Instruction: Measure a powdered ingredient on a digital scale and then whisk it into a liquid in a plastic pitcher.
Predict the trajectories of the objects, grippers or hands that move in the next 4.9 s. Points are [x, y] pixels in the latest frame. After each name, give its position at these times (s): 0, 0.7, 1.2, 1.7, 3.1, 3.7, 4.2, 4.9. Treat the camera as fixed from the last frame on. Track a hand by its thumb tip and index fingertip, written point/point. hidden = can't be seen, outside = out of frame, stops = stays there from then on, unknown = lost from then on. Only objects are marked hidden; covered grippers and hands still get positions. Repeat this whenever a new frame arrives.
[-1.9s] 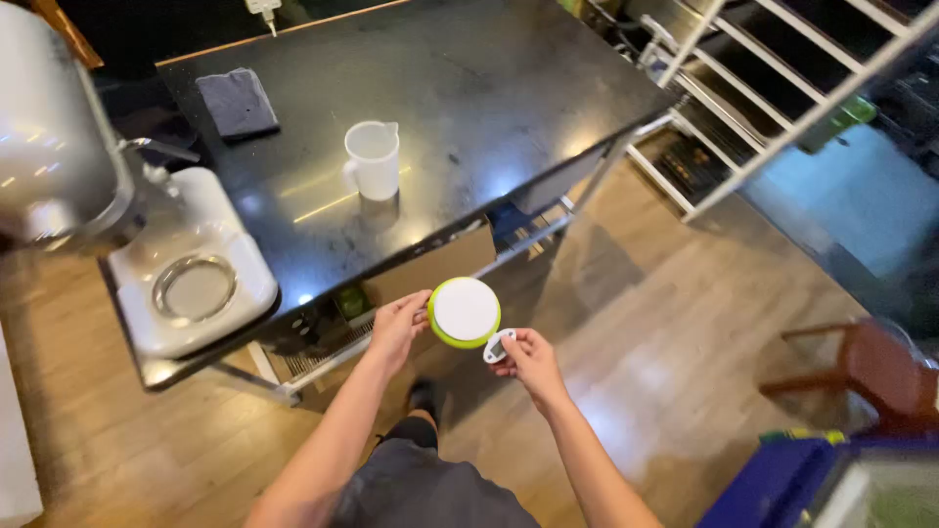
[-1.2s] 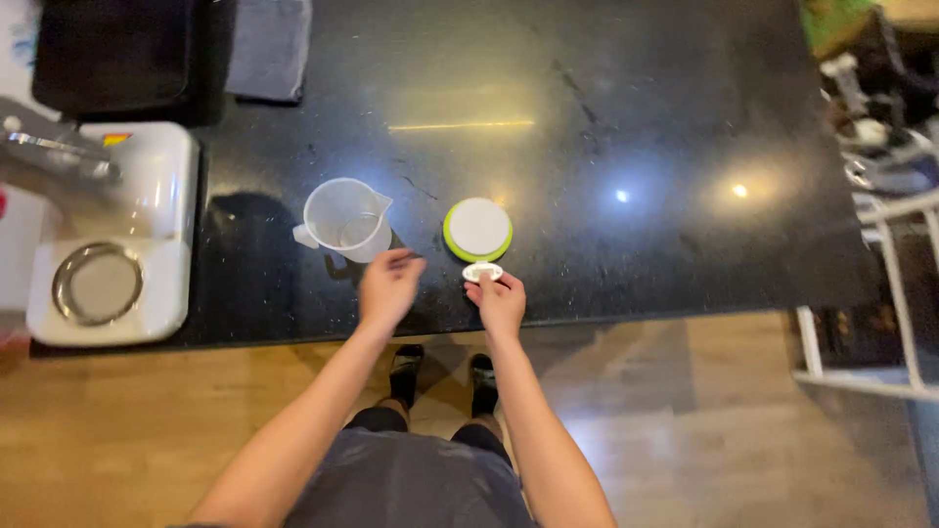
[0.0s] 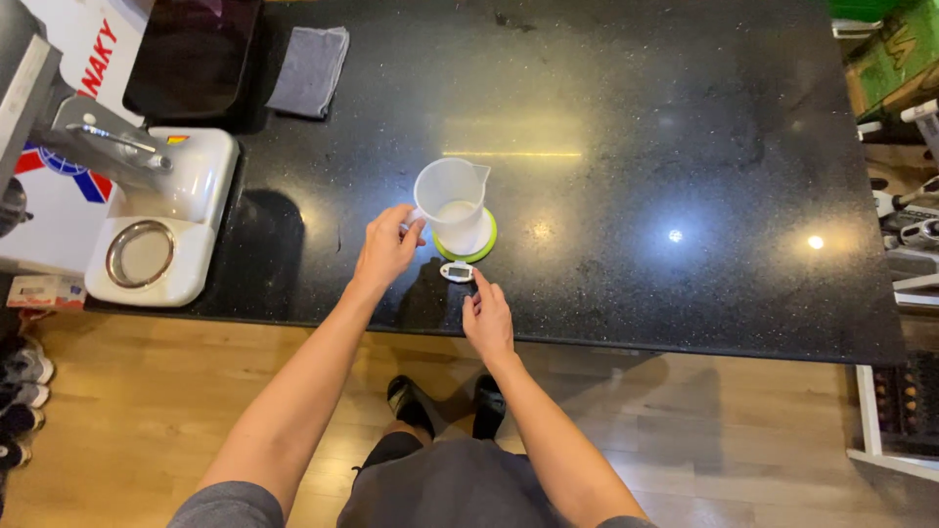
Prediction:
clear plastic pitcher: [453, 204] [472, 206] stops
plastic bag of yellow powder: hidden hidden hidden [347, 302] [347, 302] [391, 335] [441, 405] [578, 281]
left hand: [420, 221]/[417, 213] [334, 338]/[304, 312] [279, 462]/[274, 455] [309, 450]/[305, 447] [339, 461]/[336, 459] [331, 455]/[328, 447] [386, 435]/[373, 411] [583, 276]/[567, 281]
right hand: [466, 299]/[474, 270] [449, 309]/[460, 276] [360, 408]/[355, 388] [361, 366]/[356, 352] [440, 266]/[432, 262] [421, 361]/[420, 365] [478, 430]/[474, 439] [572, 307]/[566, 319]

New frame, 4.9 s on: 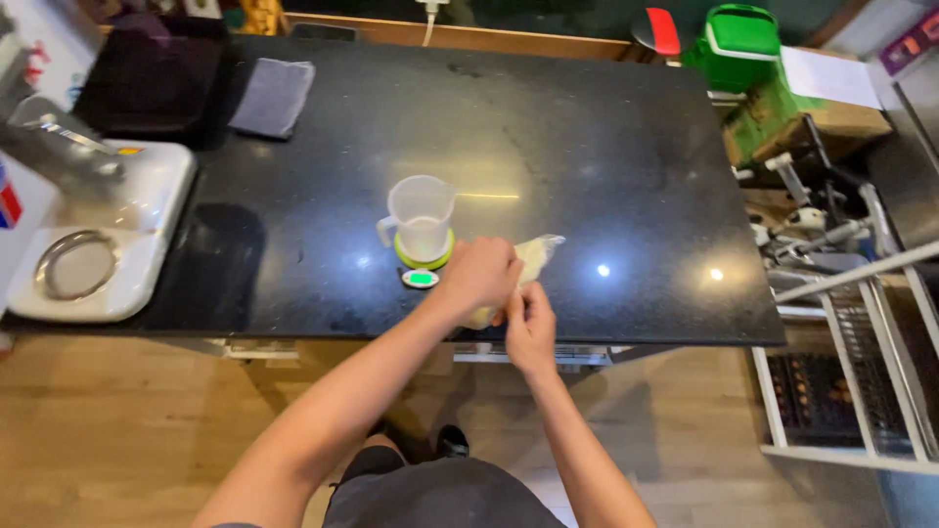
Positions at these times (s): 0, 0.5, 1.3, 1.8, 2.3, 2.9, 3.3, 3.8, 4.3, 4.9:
plastic bag of yellow powder: [516, 276] [507, 279] [546, 231] [527, 183] [522, 184] [516, 179] [514, 180] [526, 182] stops
left hand: [520, 263]/[508, 270] [518, 249]/[496, 257] [559, 174]/[545, 187] [466, 140]/[450, 145] [435, 162]/[431, 163] [427, 160]/[424, 161] [424, 164]/[423, 166] stops
right hand: [512, 292]/[508, 303] [515, 277]/[513, 287] [596, 240]/[534, 215] [543, 201]/[542, 181] [531, 199]/[551, 172] [518, 188]/[540, 161] [514, 186]/[537, 157] [531, 189]/[554, 165] stops

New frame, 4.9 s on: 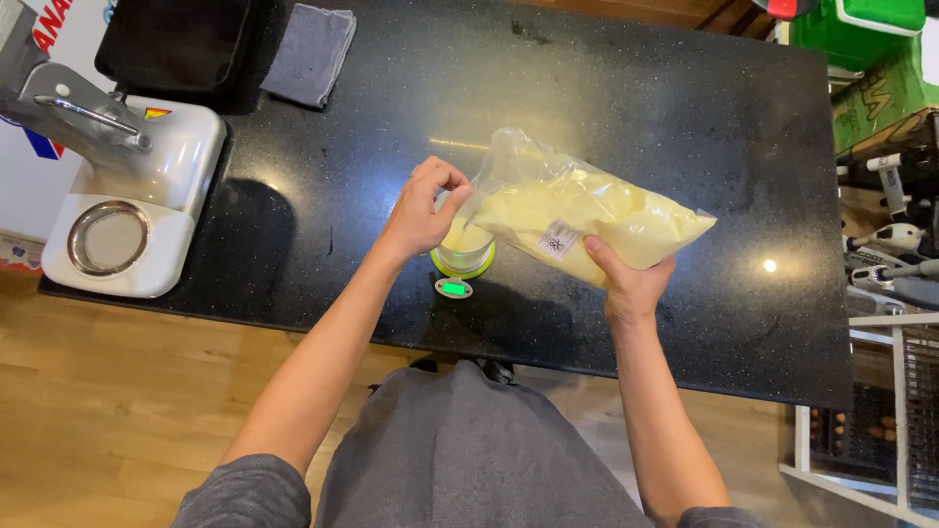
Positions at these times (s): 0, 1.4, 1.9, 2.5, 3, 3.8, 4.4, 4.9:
plastic bag of yellow powder: [584, 214] [592, 219] [582, 214] [589, 221] [596, 222] [594, 232] [587, 243] [591, 235]
left hand: [464, 189]/[462, 189] [469, 188]/[466, 184] [462, 195]/[458, 191] [472, 189]/[469, 186] [477, 203]/[473, 195] [484, 187]/[480, 181] [486, 189]/[484, 185] [478, 194]/[477, 189]
right hand: [592, 241]/[623, 214] [597, 244]/[630, 217] [589, 243]/[623, 216] [598, 249]/[631, 221] [600, 248]/[633, 221] [604, 254]/[638, 227] [603, 264]/[631, 239] [595, 259]/[635, 233]

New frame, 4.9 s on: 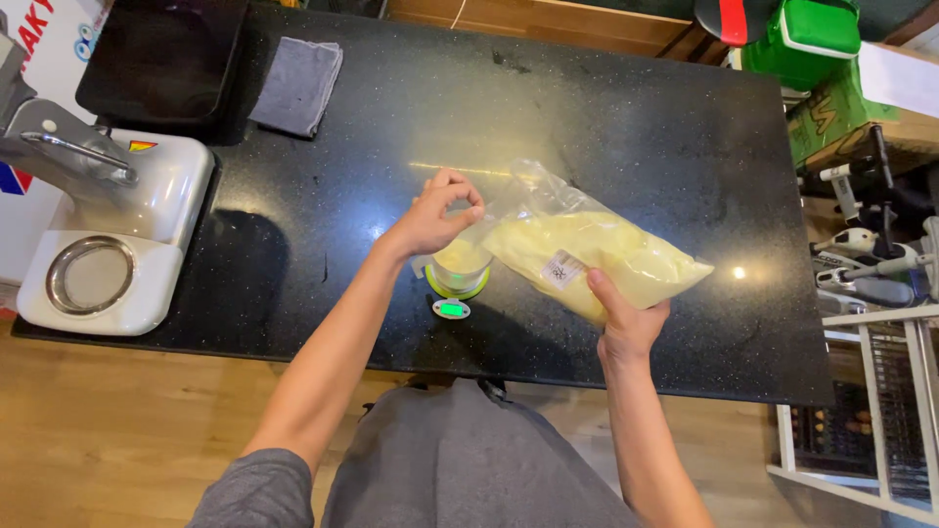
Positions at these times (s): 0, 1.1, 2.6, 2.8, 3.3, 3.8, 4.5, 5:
plastic bag of yellow powder: [587, 252] [564, 270] [524, 399] [517, 460] [457, 521] [374, 471] [367, 321] hidden
left hand: [476, 217]/[474, 212] [476, 216]/[474, 212] [550, 347]/[501, 337] [506, 410]/[472, 420] [418, 497]/[409, 516] [347, 498]/[355, 504] [364, 343]/[371, 334] [416, 346]/[411, 348]
right hand: [594, 274]/[629, 249] [580, 294]/[614, 276] [553, 408]/[513, 393] [547, 460]/[507, 444] [490, 503]/[459, 513] [411, 458]/[395, 468] [394, 297]/[399, 292] [445, 391]/[447, 380]

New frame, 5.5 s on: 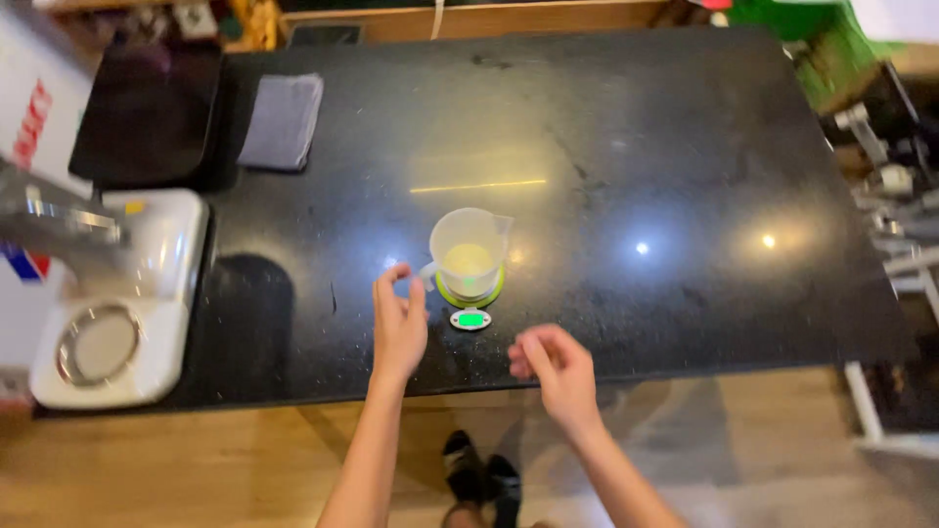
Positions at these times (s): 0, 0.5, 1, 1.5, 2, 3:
clear plastic pitcher: [468, 254] [650, 272] outside outside outside outside
left hand: [416, 278]/[407, 268] [622, 285]/[615, 310] outside outside outside outside
right hand: [530, 341]/[522, 342] [796, 371]/[785, 368] outside outside outside outside

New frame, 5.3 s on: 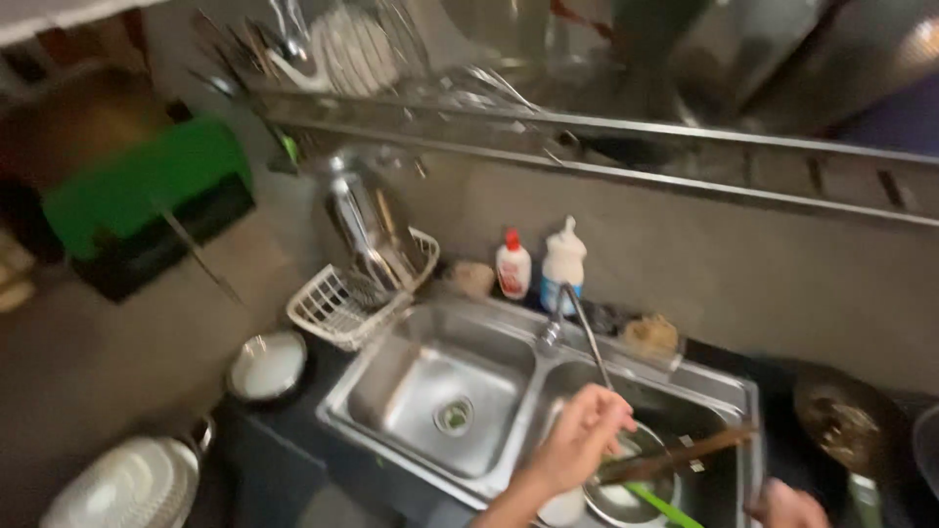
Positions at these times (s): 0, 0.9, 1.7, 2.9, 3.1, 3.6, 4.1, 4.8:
wire whisk with black handle: [506, 106] [506, 106] [506, 106] outside [389, 26] [465, 313] outside outside
left hand: [614, 408]/[620, 415] [172, 311]/[216, 302] [228, 326]/[260, 312] [292, 275]/[308, 266] [306, 274]/[320, 267] [375, 324]/[387, 331] [628, 479]/[640, 500] outside

